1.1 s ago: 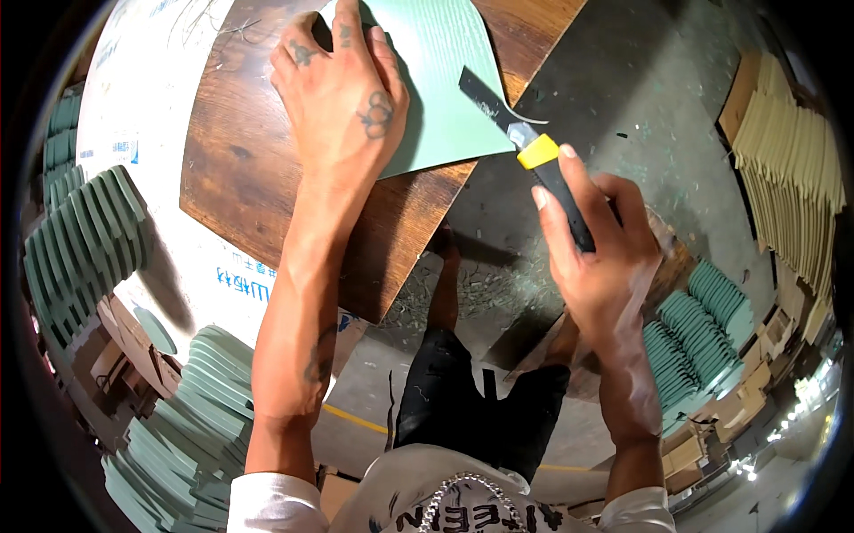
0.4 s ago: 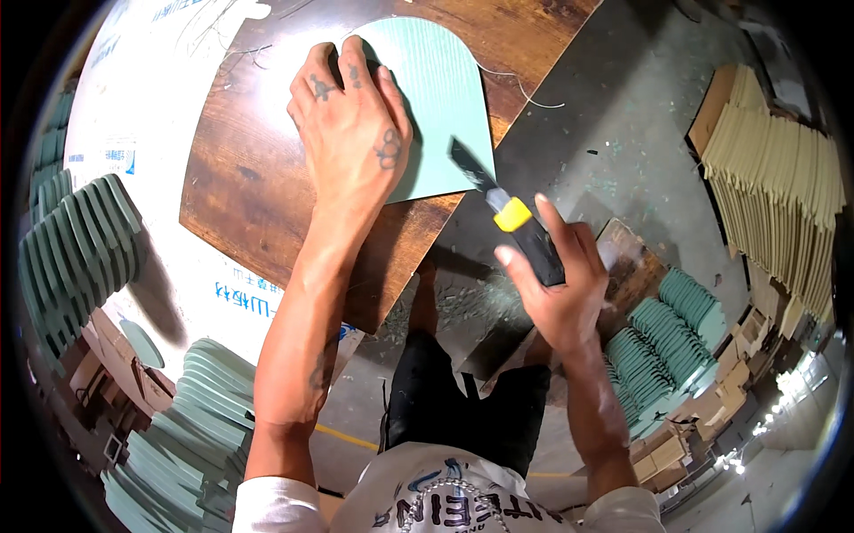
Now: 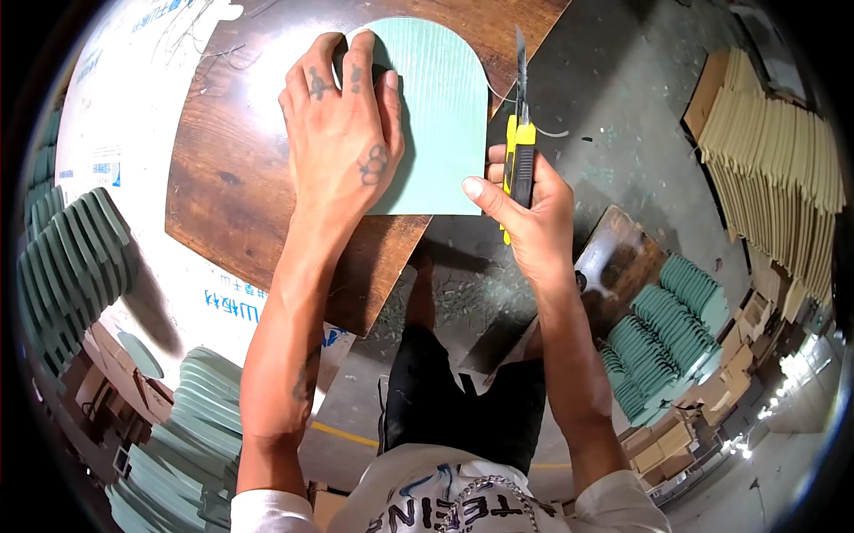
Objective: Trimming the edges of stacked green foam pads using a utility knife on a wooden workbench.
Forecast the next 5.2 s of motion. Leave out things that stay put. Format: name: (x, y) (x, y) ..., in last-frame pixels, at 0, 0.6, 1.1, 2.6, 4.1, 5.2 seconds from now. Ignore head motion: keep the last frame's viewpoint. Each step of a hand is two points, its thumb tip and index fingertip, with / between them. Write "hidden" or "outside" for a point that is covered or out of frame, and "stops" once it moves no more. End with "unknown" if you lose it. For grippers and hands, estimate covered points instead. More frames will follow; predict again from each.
green arch-shaped foam pad: (416, 120) (417, 119) (421, 115) (423, 124) (387, 118) (351, 136)
yellow and black utility knife: (523, 136) (521, 155) (535, 76) (516, 135) (517, 116) (457, 22)
left hand: (391, 75)/(369, 36) (387, 78)/(372, 35) (389, 80)/(373, 36) (380, 80)/(369, 32) (495, 166)/(357, 88) (427, 204)/(365, 107)
right hand: (466, 182)/(485, 162) (478, 205)/(485, 197) (484, 108)/(495, 124) (519, 171)/(535, 128) (532, 158)/(533, 107) (495, 34)/(450, 3)

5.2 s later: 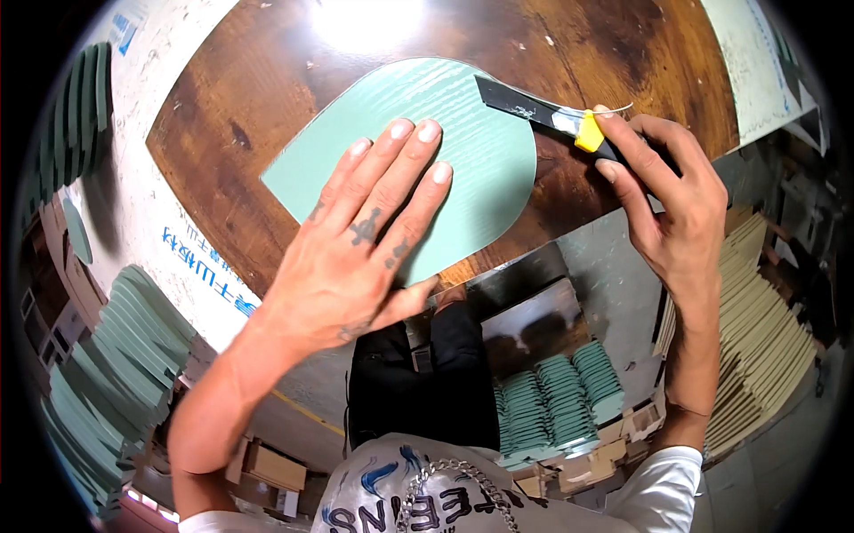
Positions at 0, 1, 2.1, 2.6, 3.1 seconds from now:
green arch-shaped foam pad: (407, 171) (345, 91) (346, 97) (350, 95) (388, 114)
yellow and black utility knife: (587, 131) (525, 108) (422, 18) outside outside
left hand: (439, 278)/(443, 157) (294, 78)/(235, 68) (343, 85)/(290, 77) (339, 80)/(288, 78) (387, 101)/(348, 89)
right hand: (606, 166)/(601, 114) (548, 149)/(534, 89) (454, 41)/outside outside outside

